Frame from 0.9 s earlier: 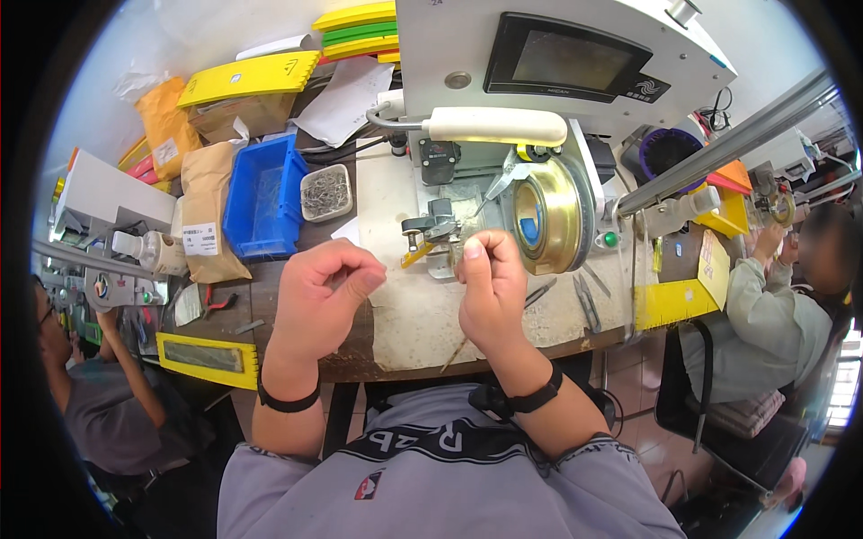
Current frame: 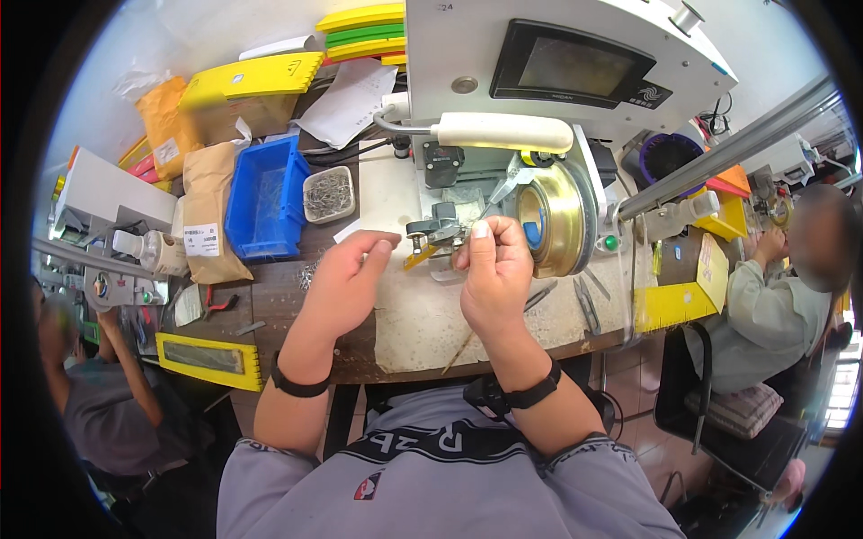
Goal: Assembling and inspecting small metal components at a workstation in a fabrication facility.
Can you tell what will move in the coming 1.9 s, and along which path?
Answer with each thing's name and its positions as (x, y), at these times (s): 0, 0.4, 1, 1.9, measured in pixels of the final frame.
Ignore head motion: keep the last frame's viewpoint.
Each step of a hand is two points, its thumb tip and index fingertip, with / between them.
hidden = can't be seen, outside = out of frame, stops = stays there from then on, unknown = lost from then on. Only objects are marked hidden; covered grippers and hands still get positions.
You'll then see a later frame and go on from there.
left hand: (390, 246)/(395, 246) (405, 241)/(404, 252) (412, 275)/(413, 258) (392, 233)/(391, 253)
right hand: (476, 228)/(473, 231) (470, 227)/(470, 230) (462, 226)/(462, 231) (439, 220)/(436, 224)

